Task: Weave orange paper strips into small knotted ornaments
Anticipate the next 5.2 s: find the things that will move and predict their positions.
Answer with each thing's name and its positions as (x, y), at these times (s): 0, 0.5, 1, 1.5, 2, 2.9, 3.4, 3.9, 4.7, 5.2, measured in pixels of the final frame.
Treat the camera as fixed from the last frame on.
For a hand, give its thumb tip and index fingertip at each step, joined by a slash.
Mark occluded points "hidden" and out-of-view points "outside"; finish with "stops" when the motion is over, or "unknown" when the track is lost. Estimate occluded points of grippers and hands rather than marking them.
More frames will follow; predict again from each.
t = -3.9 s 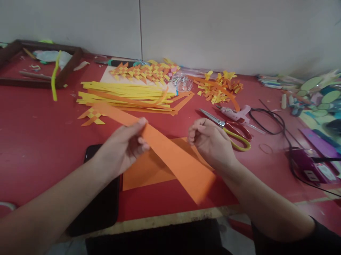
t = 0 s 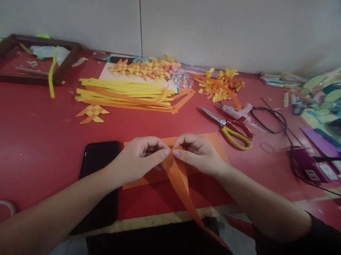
long orange paper strip: (188, 202) (187, 201) (187, 200) (187, 199) (186, 194) (188, 193) (187, 190) (189, 184) (181, 181) (184, 178)
left hand: (172, 150)/(169, 157) (171, 148)/(168, 155) (170, 147)/(166, 153) (169, 147)/(166, 153) (171, 145)/(165, 153) (169, 141)/(164, 149) (170, 145)/(169, 148) (168, 141)/(167, 144) (169, 144)/(169, 145) (174, 150)/(170, 156)
right hand: (172, 151)/(175, 152) (172, 150)/(176, 151) (172, 150)/(178, 153) (173, 150)/(178, 152) (175, 146)/(183, 150) (176, 143)/(183, 147) (176, 145)/(181, 147) (178, 142)/(179, 142) (176, 143)/(179, 147) (179, 142)/(181, 148)

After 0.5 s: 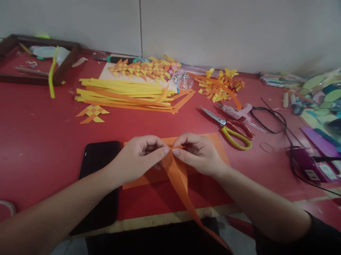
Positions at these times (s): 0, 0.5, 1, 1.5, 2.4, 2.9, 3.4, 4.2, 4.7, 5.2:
long orange paper strip: (187, 201) (187, 200) (187, 199) (186, 194) (188, 193) (187, 190) (189, 184) (181, 181) (184, 178) (184, 175)
left hand: (171, 148)/(168, 155) (170, 147)/(166, 153) (169, 147)/(166, 153) (171, 145)/(165, 153) (169, 141)/(164, 149) (170, 145)/(169, 148) (168, 141)/(167, 144) (169, 144)/(169, 145) (174, 150)/(170, 156) (170, 145)/(168, 148)
right hand: (172, 150)/(176, 151) (172, 150)/(178, 153) (173, 150)/(178, 152) (175, 146)/(183, 150) (176, 143)/(183, 147) (176, 145)/(181, 147) (178, 142)/(179, 142) (176, 143)/(179, 147) (179, 142)/(181, 148) (178, 143)/(184, 149)

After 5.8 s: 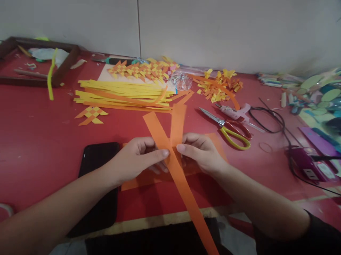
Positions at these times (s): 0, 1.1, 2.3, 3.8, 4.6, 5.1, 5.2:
long orange paper strip: (179, 174) (175, 172) (170, 169) (170, 167) (170, 163) (169, 159) (166, 154)
left hand: (174, 153)/(170, 157) (172, 152)/(178, 152) (171, 150)/(171, 156) (173, 156)/(173, 159) (173, 157)/(172, 162) (174, 161)/(176, 163) (173, 160)/(174, 164)
right hand: (177, 145)/(178, 151) (175, 150)/(177, 152) (175, 151)/(167, 148) (172, 154)/(176, 159) (174, 155)/(177, 158) (175, 151)/(174, 154) (175, 154)/(172, 158)

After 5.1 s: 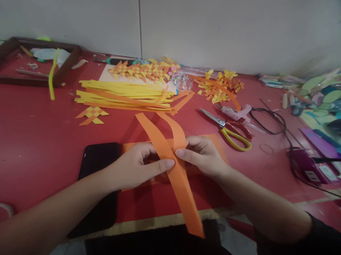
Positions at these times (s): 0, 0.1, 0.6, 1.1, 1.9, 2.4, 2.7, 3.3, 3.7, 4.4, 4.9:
long orange paper strip: (170, 159) (166, 154) (165, 152) (164, 152) (161, 150) (158, 150) (157, 147) (158, 144) (155, 143) (154, 139) (150, 136)
left hand: (175, 162)/(177, 164) (173, 161)/(174, 164) (172, 154)/(169, 164) (173, 159)/(176, 162) (174, 162)/(181, 160) (177, 167)/(176, 172) (173, 166)/(182, 163) (173, 163)/(181, 164) (172, 162)/(172, 168) (171, 162)/(178, 164) (170, 158)/(166, 167)
right hand: (175, 151)/(175, 155) (175, 155)/(173, 158) (176, 152)/(176, 156) (175, 158)/(173, 161) (174, 157)/(172, 160) (175, 153)/(175, 157) (174, 158)/(176, 164) (175, 155)/(181, 163) (176, 153)/(177, 158) (171, 156)/(173, 161) (176, 151)/(170, 154)

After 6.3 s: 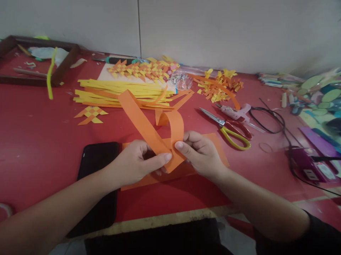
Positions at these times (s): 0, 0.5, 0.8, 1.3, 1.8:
narrow orange paper strip: hidden (171, 117) (174, 111) (170, 137) (180, 143)
right hand: (175, 141)/(181, 148) (179, 140)/(184, 149) (184, 133)/(188, 142) (183, 147)/(201, 155) (207, 135)/(210, 140)

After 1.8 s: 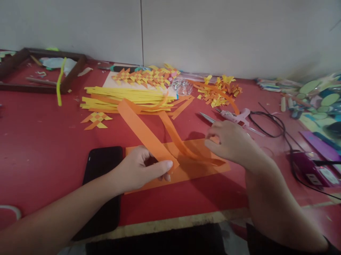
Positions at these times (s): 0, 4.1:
long orange paper strip: (147, 135) (136, 136)
scissors with yellow and red handles: (227, 130) (225, 195)
left hand: (171, 164)/(169, 178) (164, 155)/(166, 160)
right hand: (207, 140)/(211, 144) (202, 202)/(216, 209)

